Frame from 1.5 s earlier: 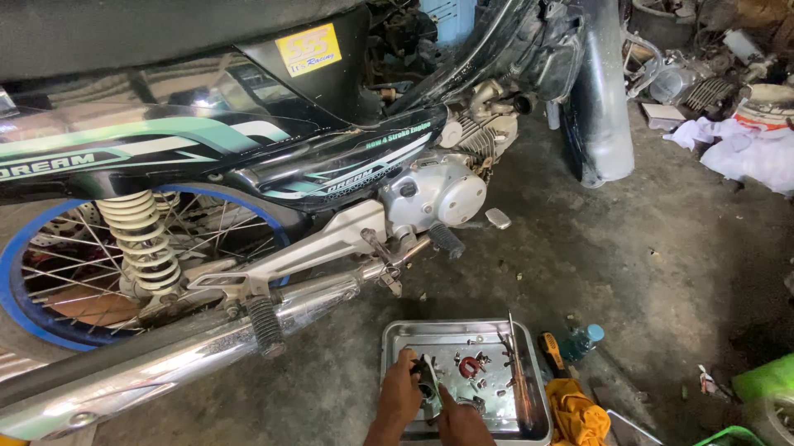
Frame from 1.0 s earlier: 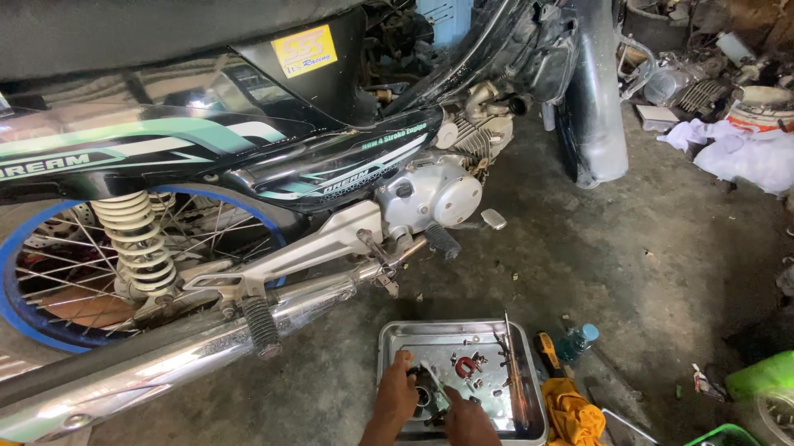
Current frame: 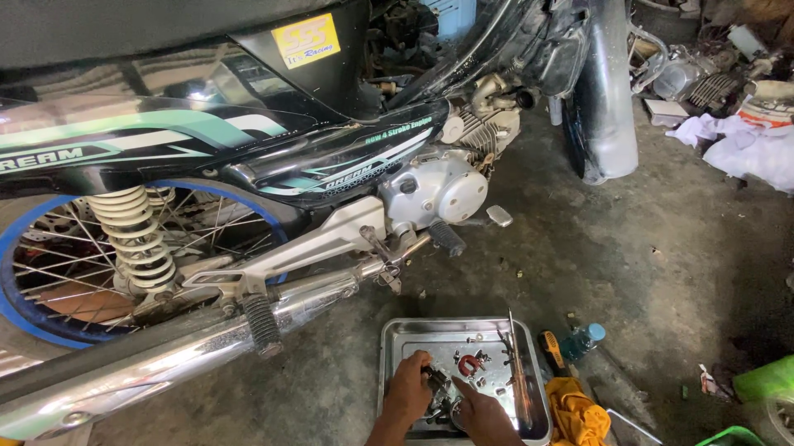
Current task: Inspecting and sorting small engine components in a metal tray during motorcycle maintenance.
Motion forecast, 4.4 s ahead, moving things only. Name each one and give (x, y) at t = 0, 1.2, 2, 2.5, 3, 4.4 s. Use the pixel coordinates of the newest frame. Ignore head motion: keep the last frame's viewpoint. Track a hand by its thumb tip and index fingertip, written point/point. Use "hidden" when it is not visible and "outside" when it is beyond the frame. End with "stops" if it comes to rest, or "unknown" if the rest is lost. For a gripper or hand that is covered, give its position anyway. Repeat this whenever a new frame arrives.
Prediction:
white toothbrush: (454, 408) hidden (443, 380) (437, 379) (440, 379) hidden
left hand: (422, 382)/(429, 360) (426, 384)/(433, 367) (422, 384)/(430, 369) (410, 377)/(411, 361) (428, 399)/(408, 364) (431, 399)/(416, 358)
right hand: (465, 404)/(457, 384) (461, 408)/(456, 377) (455, 417)/(448, 381) (462, 419)/(442, 376) (460, 416)/(445, 373) (469, 417)/(458, 374)

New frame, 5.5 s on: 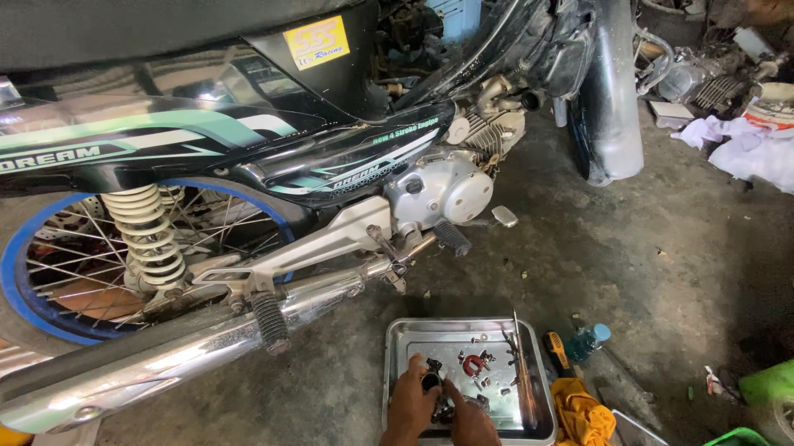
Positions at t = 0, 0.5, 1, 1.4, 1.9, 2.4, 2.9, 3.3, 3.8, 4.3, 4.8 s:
white toothbrush: hidden (447, 390) (432, 384) (435, 380) (432, 383) (434, 379) (436, 375) (437, 376) (438, 386) (437, 379) (438, 373)
right hand: (461, 418)/(447, 381) (461, 414)/(452, 386) (448, 418)/(440, 388) (449, 418)/(441, 382) (452, 423)/(440, 386) (463, 412)/(457, 380) (450, 413)/(442, 381) (452, 412)/(445, 384) (448, 420)/(442, 388) (447, 407)/(443, 383) (445, 398)/(441, 376)

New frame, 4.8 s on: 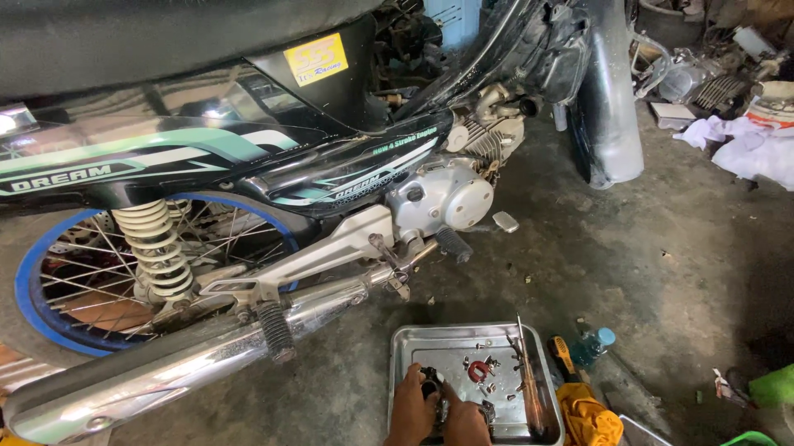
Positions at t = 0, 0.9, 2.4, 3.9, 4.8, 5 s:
right hand: (449, 406)/(445, 384) (446, 422)/(445, 388) (468, 416)/(459, 388) (457, 417)/(449, 389) stops

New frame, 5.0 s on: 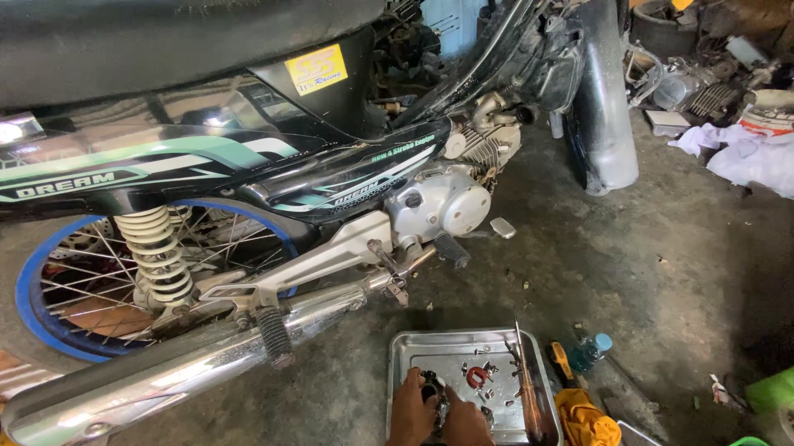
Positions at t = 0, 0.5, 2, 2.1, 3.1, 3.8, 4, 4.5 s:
white toothbrush: (442, 384) (437, 393) (437, 396) (438, 400) (439, 399) (435, 383) (436, 387) (447, 390)
left hand: (432, 400)/(419, 373) (431, 396)/(414, 371) (426, 385)/(411, 378) (425, 386)/(408, 377) (425, 387)/(410, 381) (429, 406)/(425, 375) stops
right hand: (453, 422)/(447, 387) (443, 400)/(450, 411) (445, 432)/(444, 402) (441, 428)/(441, 417) (448, 435)/(445, 408) (447, 417)/(443, 388) (447, 419)/(443, 392) (458, 429)/(454, 397)

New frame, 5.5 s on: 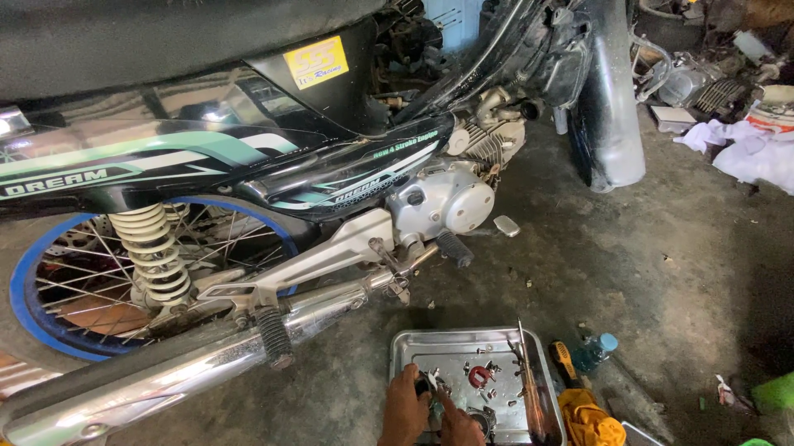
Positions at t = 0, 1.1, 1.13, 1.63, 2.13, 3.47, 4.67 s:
white toothbrush: (434, 383) (440, 387) (439, 388) (441, 394) (438, 391) (440, 402) (437, 388)
left hand: (425, 399)/(417, 368) (426, 398)/(418, 371) (425, 399)/(418, 372) (425, 399)/(418, 370) (427, 398)/(420, 372) (403, 374)/(408, 376) (422, 398)/(413, 367)
right hand: (447, 417)/(442, 389) (445, 425)/(444, 396) (445, 423)/(445, 395) (449, 413)/(447, 414) (450, 428)/(446, 397) (451, 424)/(451, 415) (463, 420)/(448, 394)

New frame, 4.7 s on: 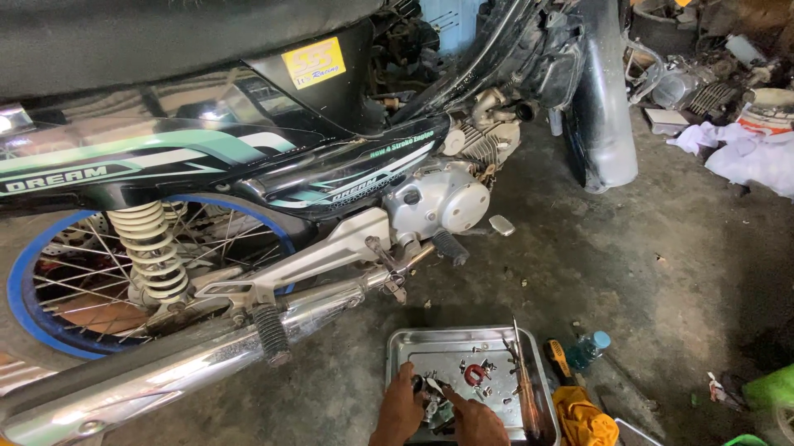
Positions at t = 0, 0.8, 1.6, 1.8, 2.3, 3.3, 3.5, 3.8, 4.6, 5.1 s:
white toothbrush: (435, 387) (446, 395) (442, 391) (441, 394) (442, 391) (449, 380) (451, 374) (449, 383) (449, 382) (459, 380)
right hand: (461, 418)/(446, 392) (466, 419)/(450, 399) (469, 418)/(449, 395) (461, 412)/(445, 395) (471, 422)/(454, 391) (459, 397)/(457, 384) (462, 400)/(460, 381) (460, 410)/(456, 392) (457, 408)/(455, 392) (462, 405)/(465, 388)

